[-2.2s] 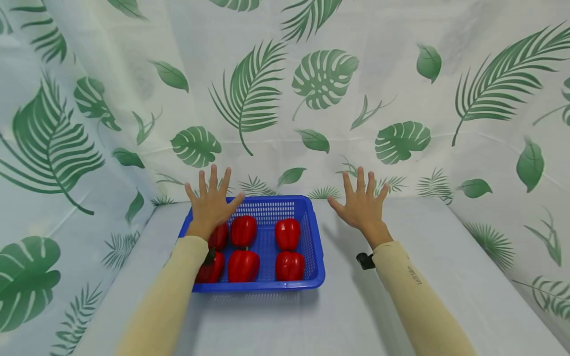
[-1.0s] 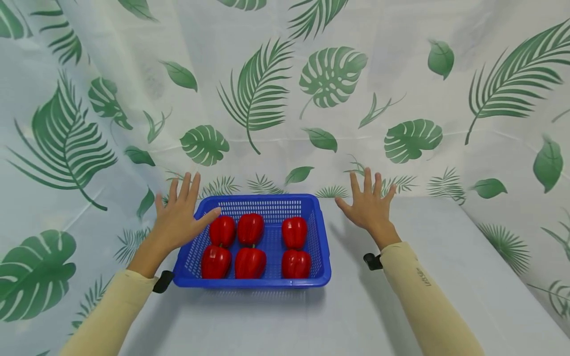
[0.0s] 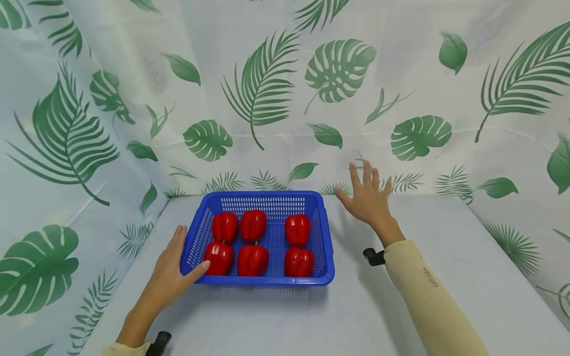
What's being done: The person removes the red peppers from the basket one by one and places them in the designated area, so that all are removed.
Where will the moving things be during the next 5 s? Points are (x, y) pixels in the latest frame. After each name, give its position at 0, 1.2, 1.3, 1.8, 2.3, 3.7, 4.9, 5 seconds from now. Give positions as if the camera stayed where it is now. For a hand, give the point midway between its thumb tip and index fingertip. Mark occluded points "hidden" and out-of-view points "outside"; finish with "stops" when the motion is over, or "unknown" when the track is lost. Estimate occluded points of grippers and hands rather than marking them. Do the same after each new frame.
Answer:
red bell pepper: (297, 229) (297, 229) (297, 229) (297, 229) (293, 228) (284, 228) (298, 207) (303, 204)
right hand: (353, 177) (315, 180) (310, 184) (296, 208) (294, 217) (290, 221) (307, 197) (312, 195)

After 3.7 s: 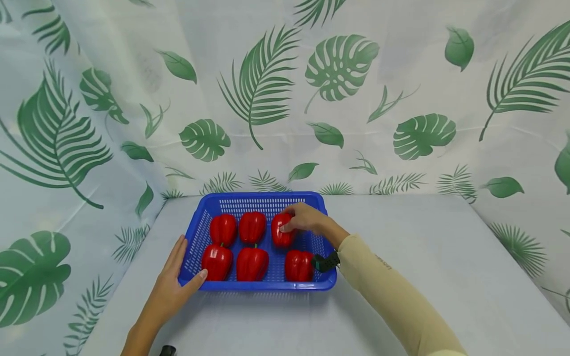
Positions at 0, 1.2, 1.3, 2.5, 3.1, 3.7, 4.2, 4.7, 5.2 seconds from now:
red bell pepper: (284, 230) (300, 209) (305, 207) (356, 211) (351, 223) (352, 229) stops
right hand: (290, 222) (308, 198) (312, 196) (362, 202) (356, 215) (355, 221) (356, 216) (361, 206) (361, 199)

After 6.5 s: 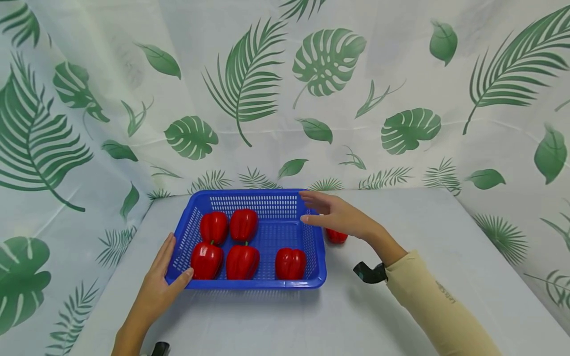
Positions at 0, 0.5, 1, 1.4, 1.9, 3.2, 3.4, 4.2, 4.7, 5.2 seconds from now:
red bell pepper: (290, 264) (290, 264) (289, 264) (288, 263) (286, 263) (280, 260) (282, 255) (302, 230) (321, 225) (337, 227)
right hand: (310, 207) (294, 235) (294, 258) (293, 261) (290, 261) (285, 254) (287, 248) (309, 221) (331, 215) (346, 217)

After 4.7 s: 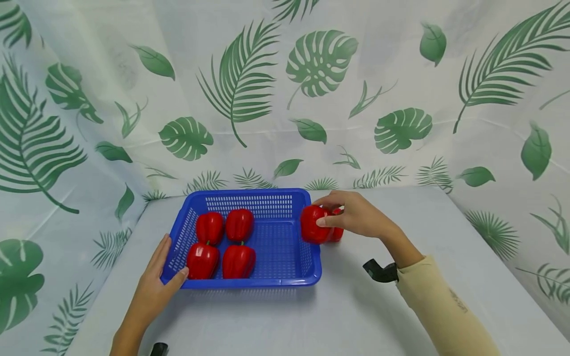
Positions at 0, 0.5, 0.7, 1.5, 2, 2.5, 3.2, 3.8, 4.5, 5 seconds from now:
red bell pepper: (316, 224) (331, 226) (334, 228) (338, 252) (339, 258) (330, 250) stops
right hand: (325, 214) (341, 216) (345, 221) (344, 245) (343, 253) (344, 241) (331, 201) (302, 187) (266, 181) (251, 186)

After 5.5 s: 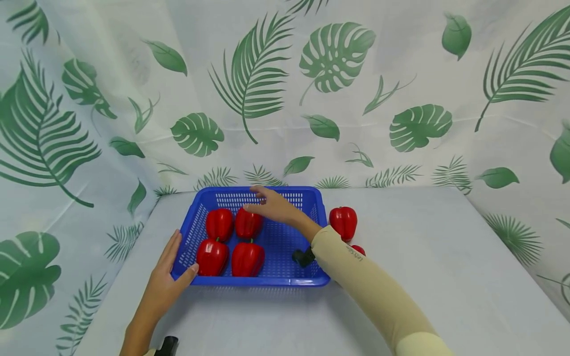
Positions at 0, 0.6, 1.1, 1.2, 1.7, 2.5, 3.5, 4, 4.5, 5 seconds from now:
red bell pepper: (248, 223) (248, 223) (247, 222) (247, 223) (247, 223) (255, 203) (287, 196) (306, 195) (331, 194) (353, 197)
right hand: (257, 197) (258, 203) (258, 213) (257, 214) (259, 213) (268, 194) (300, 185) (320, 184) (346, 182) (370, 186)

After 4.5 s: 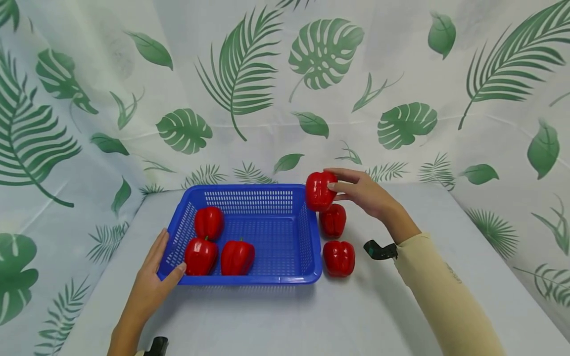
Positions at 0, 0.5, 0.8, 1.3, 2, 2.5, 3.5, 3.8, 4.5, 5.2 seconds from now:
red bell pepper: (321, 191) (343, 194) (357, 199) (365, 209) (361, 217) stops
right hand: (336, 180) (358, 183) (374, 189) (380, 199) (376, 209) (379, 196) (351, 173) (334, 170) (288, 171) (247, 201)

